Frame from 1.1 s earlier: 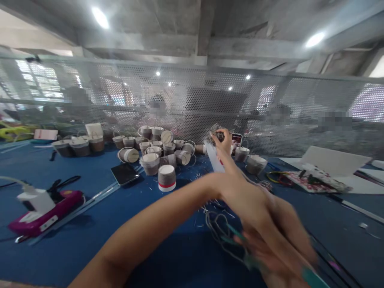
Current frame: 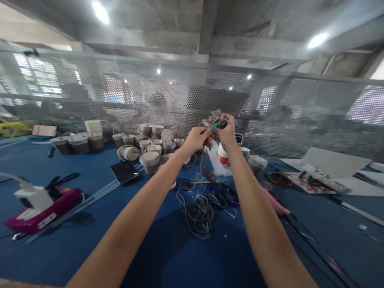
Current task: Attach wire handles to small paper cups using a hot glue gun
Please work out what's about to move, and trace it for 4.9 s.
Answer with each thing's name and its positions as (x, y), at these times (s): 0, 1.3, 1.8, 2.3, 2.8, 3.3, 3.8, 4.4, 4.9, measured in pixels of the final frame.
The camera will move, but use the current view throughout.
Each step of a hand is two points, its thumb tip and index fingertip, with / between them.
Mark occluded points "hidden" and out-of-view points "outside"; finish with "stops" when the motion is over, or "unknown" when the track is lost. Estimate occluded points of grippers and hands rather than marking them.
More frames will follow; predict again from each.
tangled bundle of grey cord: (218, 122) (219, 141) (226, 125) (220, 116) (220, 120) (221, 120) (219, 123) (220, 122) (229, 121)
loose length of grey cord: (198, 214) hidden (213, 219) (201, 215) stops
right hand: (210, 124)/(222, 117) (217, 136)/(223, 138) (214, 129)/(227, 123) (206, 123)/(222, 112) (214, 120)/(225, 119) (215, 118)/(228, 120) (211, 123)/(225, 120) (212, 124)/(227, 116) (218, 123)/(235, 113)

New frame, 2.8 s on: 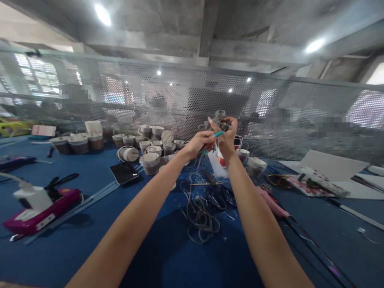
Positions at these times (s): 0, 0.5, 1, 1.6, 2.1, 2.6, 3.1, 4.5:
tangled bundle of grey cord: (220, 122) (221, 123) (219, 125) (220, 125) (229, 123) (234, 123) (231, 127) (219, 122)
loose length of grey cord: (201, 217) (201, 217) (201, 217) (201, 217) (201, 217) (202, 217) (217, 230) hidden
left hand: (218, 135)/(212, 143) (232, 147)/(216, 152) (205, 123)/(198, 131) (207, 123)/(204, 132) (213, 132)/(208, 142) (227, 147)/(215, 156) (286, 220)/(266, 217) unknown
right hand: (214, 122)/(225, 121) (215, 121)/(228, 122) (211, 125)/(225, 122) (212, 126)/(227, 119) (218, 126)/(235, 116) (225, 124)/(238, 118) (229, 122)/(235, 119) (212, 129)/(219, 115)

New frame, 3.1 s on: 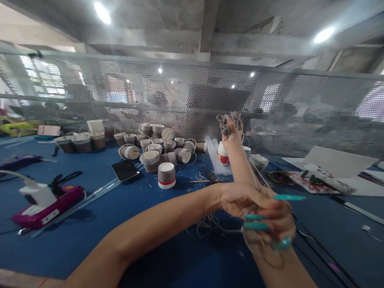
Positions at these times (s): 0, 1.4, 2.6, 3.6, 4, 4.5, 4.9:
tangled bundle of grey cord: (230, 123) (218, 119) (208, 131) (190, 163) (190, 159) (191, 159) (194, 160)
loose length of grey cord: (213, 226) hidden (198, 213) stops
blue-handled scissors: (215, 177) (215, 177) (215, 177) (215, 177) (212, 188) (224, 172) (216, 172)
right hand: (228, 118)/(234, 115) (211, 126)/(217, 111) (202, 131)/(204, 131) (212, 172)/(216, 163) (217, 191)/(224, 184) (229, 171)/(230, 170) (221, 172)/(227, 166)

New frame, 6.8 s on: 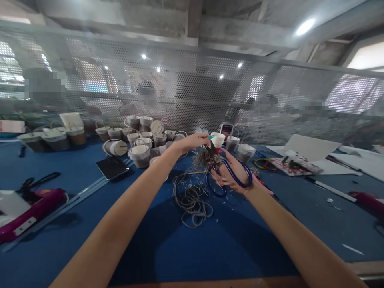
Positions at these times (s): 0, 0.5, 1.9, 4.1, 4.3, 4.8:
tangled bundle of grey cord: (205, 159) (214, 160) (207, 164) (200, 155) (197, 156) (203, 140)
loose length of grey cord: (193, 204) (194, 203) (192, 205) (193, 202) (192, 198) (189, 194)
blue-handled scissors: (223, 168) (230, 163) (230, 164) (223, 158) stops
left hand: (210, 141)/(210, 144) (206, 151)/(202, 155) (202, 161)/(200, 168) (192, 139)/(194, 142) (174, 102)/(175, 113) (129, 67)/(125, 91)
right hand: (222, 151)/(209, 162) (230, 145)/(218, 160) (228, 152)/(217, 162) (217, 155)/(205, 137) (197, 151)/(195, 135) (201, 145)/(205, 134)

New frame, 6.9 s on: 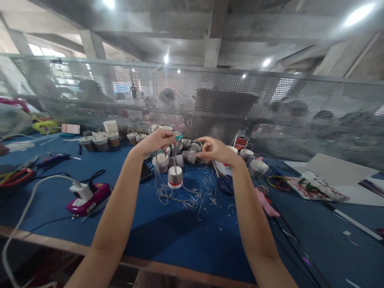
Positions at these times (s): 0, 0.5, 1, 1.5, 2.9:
loose length of grey cord: (178, 196) (178, 190) (176, 139) (184, 135) (190, 189)
left hand: (179, 140)/(174, 146) (180, 140)/(175, 147) (168, 133)/(167, 141) (166, 133)/(164, 139) (140, 153)/(139, 149)
right hand: (195, 157)/(193, 145) (222, 128)/(226, 145) (266, 116)/(266, 135) (270, 119)/(270, 136) (255, 122)/(258, 137)

